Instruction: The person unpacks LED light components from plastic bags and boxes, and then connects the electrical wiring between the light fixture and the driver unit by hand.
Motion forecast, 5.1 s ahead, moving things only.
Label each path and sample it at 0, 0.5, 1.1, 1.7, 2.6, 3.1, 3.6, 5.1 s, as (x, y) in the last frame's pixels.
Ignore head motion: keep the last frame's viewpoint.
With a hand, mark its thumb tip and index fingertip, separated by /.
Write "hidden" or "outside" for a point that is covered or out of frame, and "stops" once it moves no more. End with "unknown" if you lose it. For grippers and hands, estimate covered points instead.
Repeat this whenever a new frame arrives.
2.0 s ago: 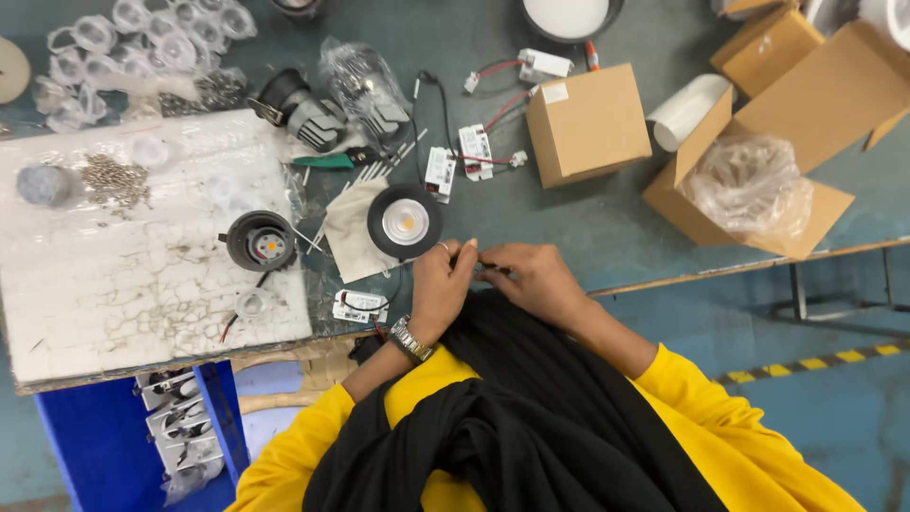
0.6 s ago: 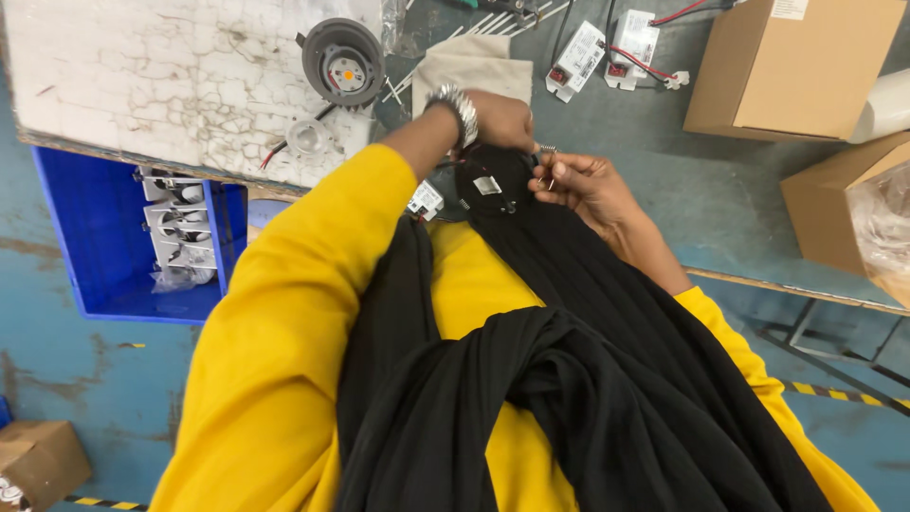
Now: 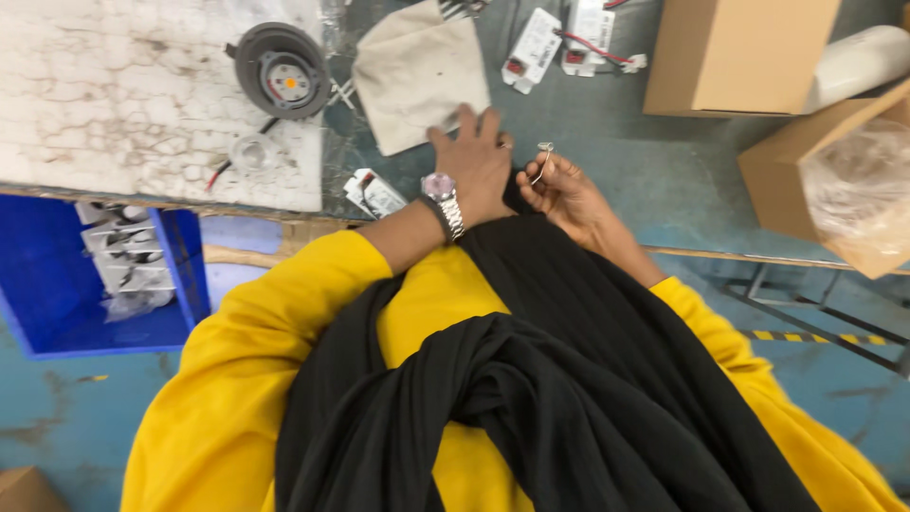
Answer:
black round LED downlight: (509, 192) (471, 157) (462, 165) (465, 148) (521, 198) (497, 200) (499, 194) (492, 198)
small metal spring clip: (543, 159) (520, 199) (527, 198) (535, 198) (552, 208) (537, 222) (542, 217) (544, 227)
left hand: (512, 215)/(504, 140) (529, 182)/(509, 173) (515, 189)/(492, 215) (511, 164)/(493, 184) (513, 249)/(534, 158) (514, 237)/(524, 181) (536, 210)/(520, 188) (517, 235)/(522, 195)
right hand: (548, 167)/(542, 162) (528, 210)/(527, 203) (533, 212)/(537, 201) (541, 214)/(540, 198) (557, 212)/(548, 207) (550, 221)/(542, 221) (546, 227)/(539, 230) (551, 233)/(550, 235)

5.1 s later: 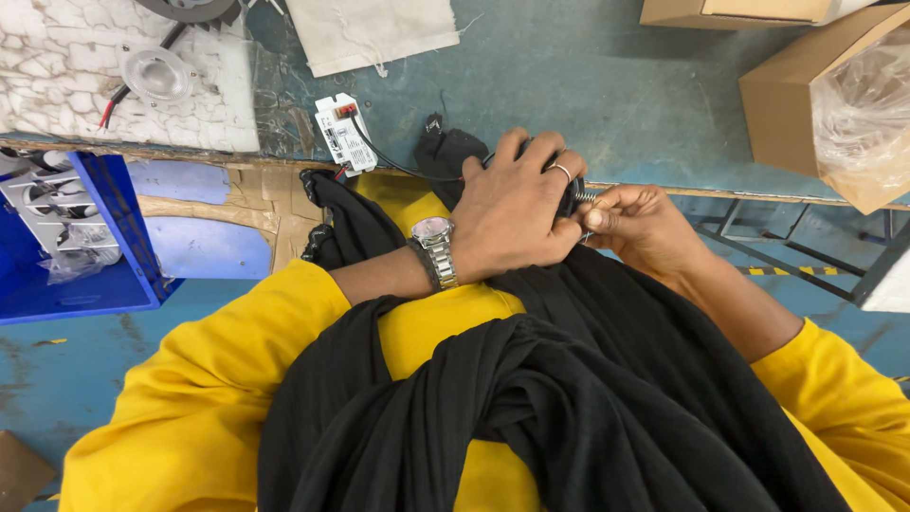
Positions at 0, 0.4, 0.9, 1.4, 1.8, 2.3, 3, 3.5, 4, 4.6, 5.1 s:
black round LED downlight: (547, 185) (539, 182) (537, 183) (534, 185) (537, 185) (546, 172) (545, 166) (555, 167) (542, 154) (554, 171) (538, 177)
small metal spring clip: (583, 203) (581, 201) (584, 206) (587, 210) (580, 214) (581, 214) (582, 214) (585, 207) (576, 171) (591, 191) (571, 197)
left hand: (567, 224)/(572, 173) (587, 214)/(568, 172) (582, 220)/(576, 173) (584, 218)/(578, 169) (588, 220)/(573, 164) (585, 218)/(575, 172) (579, 225)/(577, 168) (579, 226)/(580, 197) (568, 182)/(565, 163) (555, 210)/(567, 148) (561, 208)/(556, 170)
right hand: (591, 211)/(590, 213) (587, 214)/(580, 213) (586, 231)/(580, 235) (583, 230)/(592, 235) (585, 229)/(586, 236) (576, 236)/(574, 229) (581, 235)/(582, 230) (586, 217)/(593, 208) (572, 182)/(588, 160) (599, 204)/(587, 196) (577, 215)/(561, 211)

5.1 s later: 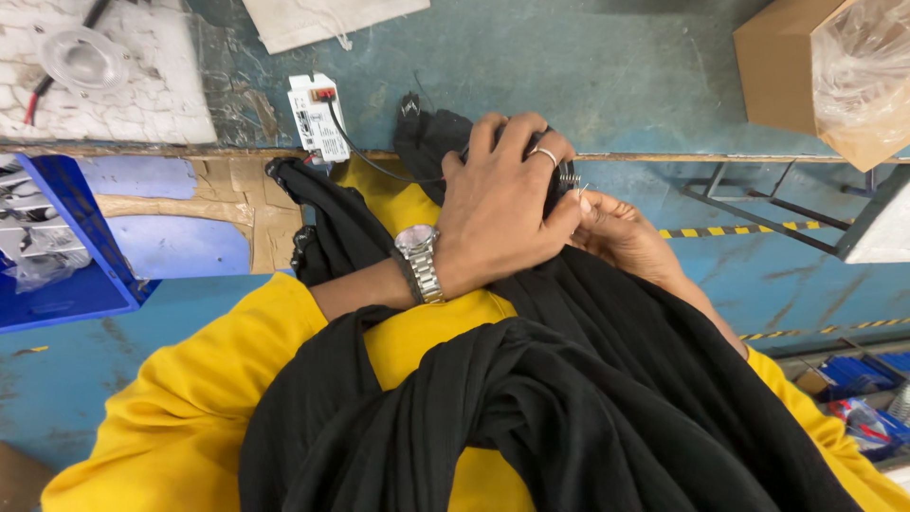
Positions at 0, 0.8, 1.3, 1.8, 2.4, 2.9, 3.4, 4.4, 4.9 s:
black round LED downlight: (540, 168) (531, 176) (537, 186) (548, 197) (548, 193) (551, 185) (548, 169) (671, 58) (742, 207)
small metal spring clip: (574, 185) (564, 197) (559, 182) (563, 185) (565, 181) (572, 194) (568, 167) (614, 148) (694, 269)
white LED driver with black cable: (318, 118) (318, 118) (318, 118) (318, 118) (318, 118) (318, 118) (318, 118) (397, 160) (653, 244)
left hand: (566, 201)/(559, 159) (569, 199)/(550, 165) (550, 200)/(557, 167) (542, 234)/(564, 165) (540, 237)/(561, 147) (543, 239)/(579, 151) (558, 215)/(583, 123) (421, 141)/(417, 109) outside/(901, 111)
right hand: (582, 204)/(564, 201) (575, 218)/(564, 221) (569, 198)/(570, 193) (585, 193)/(581, 186) (579, 164)/(582, 159) (594, 205)/(587, 191) (581, 204)/(585, 166) (763, 68)/(683, 26) (828, 206)/(799, 152)

